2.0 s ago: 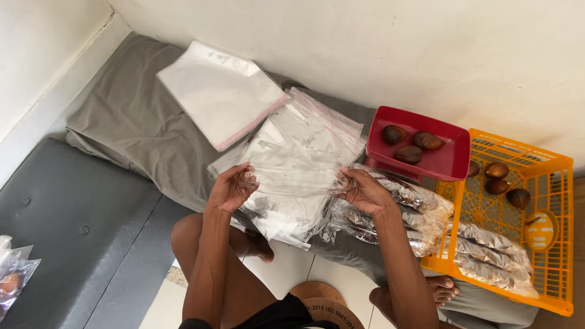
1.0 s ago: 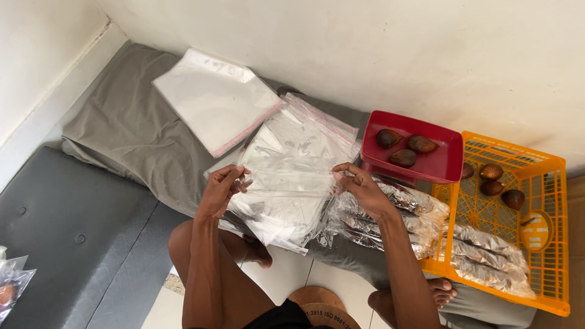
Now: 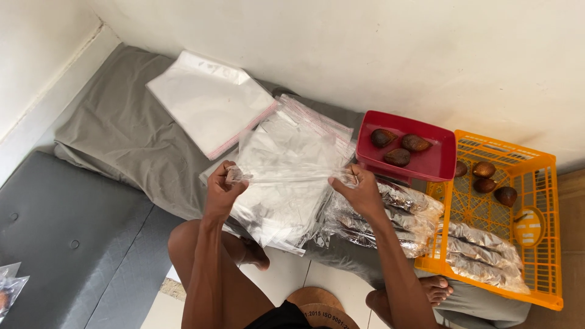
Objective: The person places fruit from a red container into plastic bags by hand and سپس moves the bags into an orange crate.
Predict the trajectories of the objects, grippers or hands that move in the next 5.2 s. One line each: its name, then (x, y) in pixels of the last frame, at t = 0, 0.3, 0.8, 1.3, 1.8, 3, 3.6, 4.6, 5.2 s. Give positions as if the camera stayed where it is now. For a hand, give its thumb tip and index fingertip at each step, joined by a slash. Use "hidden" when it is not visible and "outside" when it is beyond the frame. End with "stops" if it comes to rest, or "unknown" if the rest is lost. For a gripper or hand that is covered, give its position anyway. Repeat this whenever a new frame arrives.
left hand: (248, 182)/(236, 181) (248, 166)/(241, 158) (229, 160)/(225, 160) (245, 164)/(237, 157) (245, 162)/(253, 164) (252, 183)/(245, 175) (241, 166)/(232, 161) (248, 167)/(252, 163) (236, 168)/(237, 172)
right hand: (326, 178)/(345, 184) (332, 176)/(343, 171) (337, 169)/(340, 165) (337, 168)/(342, 163) (330, 172)/(332, 162) (335, 171)/(341, 176) (334, 177)/(339, 171) (331, 169)/(331, 164) (339, 176)/(335, 178)

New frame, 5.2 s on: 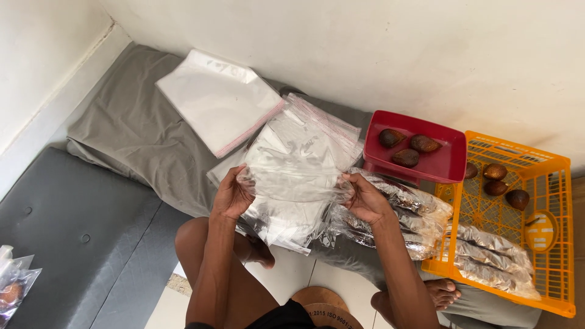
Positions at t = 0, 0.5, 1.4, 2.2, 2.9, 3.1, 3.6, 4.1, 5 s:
clear plastic bag: (295, 181) (285, 182) (287, 170) (298, 165) (300, 179) (300, 180) (294, 185) (298, 170) (297, 174)
left hand: (244, 167)/(245, 171) (230, 178)/(225, 183) (237, 165)/(232, 159) (259, 167)/(262, 161) (244, 169)/(248, 171) (244, 169)/(247, 175) (244, 184)/(238, 183) (246, 171)/(239, 158) (257, 163)/(259, 162)
right hand: (346, 177)/(342, 178) (326, 191)/(343, 195) (333, 180)/(346, 184) (345, 170)/(346, 163) (354, 181)/(347, 179) (354, 181)/(349, 179) (338, 197)/(340, 192) (352, 175)/(360, 167) (343, 176)/(345, 165)

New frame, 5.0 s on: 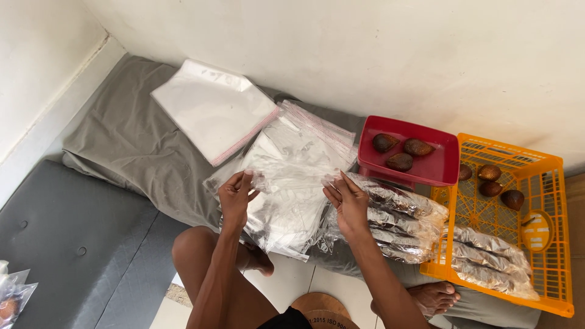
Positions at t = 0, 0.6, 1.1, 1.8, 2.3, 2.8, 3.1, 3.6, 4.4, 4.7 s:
left hand: (251, 171)/(253, 170) (235, 176)/(241, 181) (255, 178)/(240, 197) (242, 171)/(234, 174) (241, 173)/(230, 152) (259, 186)/(237, 148) (252, 180)/(242, 155) (247, 171)/(244, 162) (245, 178)/(250, 180) (244, 180)/(246, 184)
right hand: (337, 181)/(339, 170) (350, 183)/(340, 182) (331, 182)/(338, 199) (327, 191)/(328, 170) (319, 206)/(331, 160) (348, 181)/(349, 160) (353, 179)/(359, 172) (344, 178)/(347, 170) (343, 187)/(336, 186) (346, 185)/(342, 186)

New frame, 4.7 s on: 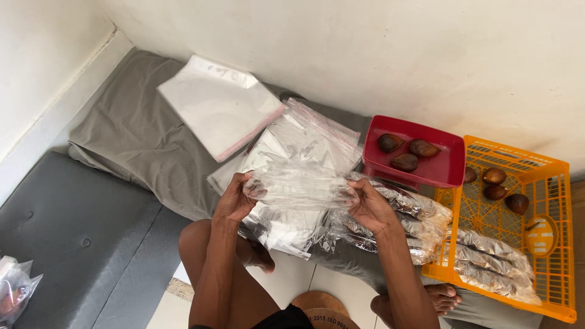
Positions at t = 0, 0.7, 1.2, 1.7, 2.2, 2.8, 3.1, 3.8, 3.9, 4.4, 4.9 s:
left hand: (249, 177)/(251, 180) (252, 174)/(241, 195) (260, 175)/(250, 176) (264, 178)/(259, 159) (258, 177)/(251, 153) (263, 188)/(247, 153) (254, 181)/(243, 153) (272, 193)/(268, 194) (272, 196)/(271, 199) (276, 189)/(274, 174) (268, 193)/(264, 171)
right hand: (351, 184)/(347, 185) (332, 185)/(343, 176) (340, 185)/(348, 165) (342, 183)/(350, 155) (333, 191)/(361, 149) (334, 191)/(358, 150) (348, 184)/(359, 161) (346, 186)/(346, 187) (349, 185)/(343, 185) (331, 205)/(332, 172) (325, 202)/(323, 197)

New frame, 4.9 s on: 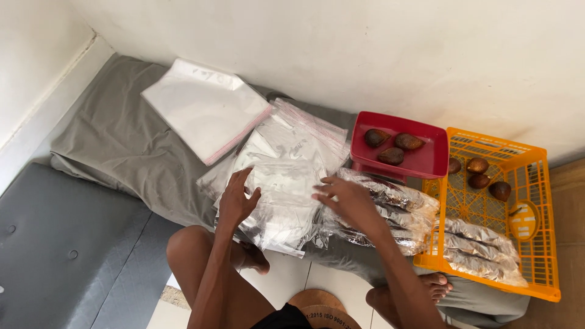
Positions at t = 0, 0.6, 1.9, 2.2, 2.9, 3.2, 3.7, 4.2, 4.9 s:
dark brown snake fruit: (376, 138) (373, 137) (275, 189) (270, 189) (267, 193) stops
dark brown snake fruit: (391, 156) (391, 156) (391, 156) (391, 156) (391, 156) (391, 156) (391, 156) (391, 153) (363, 134)
left hand: (258, 192)/(253, 170) (268, 198)/(260, 177) (269, 203)/(263, 176) (269, 206)/(263, 178) (272, 205)/(264, 176) (266, 204)/(258, 177) stops
right hand: (315, 197)/(313, 192) (377, 150)/(370, 127) (272, 200)/(275, 180) (274, 200)/(271, 179) (272, 202)/(270, 186) (284, 203)/(277, 197) (388, 142)/(388, 130) (397, 157)/(398, 143) (355, 144)/(371, 122)

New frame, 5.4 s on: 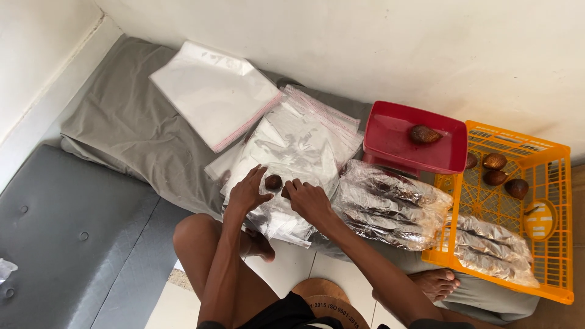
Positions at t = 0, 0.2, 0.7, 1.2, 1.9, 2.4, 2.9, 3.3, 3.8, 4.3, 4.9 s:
pointed brown snake fruit: (424, 135) (424, 135) (424, 135) (424, 137) (425, 137) (428, 122) (292, 197) (305, 189) stops
left hand: (272, 198)/(266, 169) (272, 200)/(266, 171) (272, 201)/(266, 172) (274, 199)/(267, 174) (271, 195)/(265, 171) (267, 194)/(263, 171) (263, 189)/(263, 178) (264, 191)/(259, 173) (268, 186)/(254, 182) (273, 185)/(259, 185) (266, 167)/(272, 174)
right hand: (294, 201)/(290, 187) (298, 201)/(287, 189) (293, 180)/(297, 177) (420, 146)/(431, 127) (417, 147)/(430, 125) (420, 128)/(438, 113) (298, 209)/(288, 191) (310, 193)/(298, 187) (314, 193)/(317, 183) (317, 200)/(328, 196) (313, 196)/(321, 197)

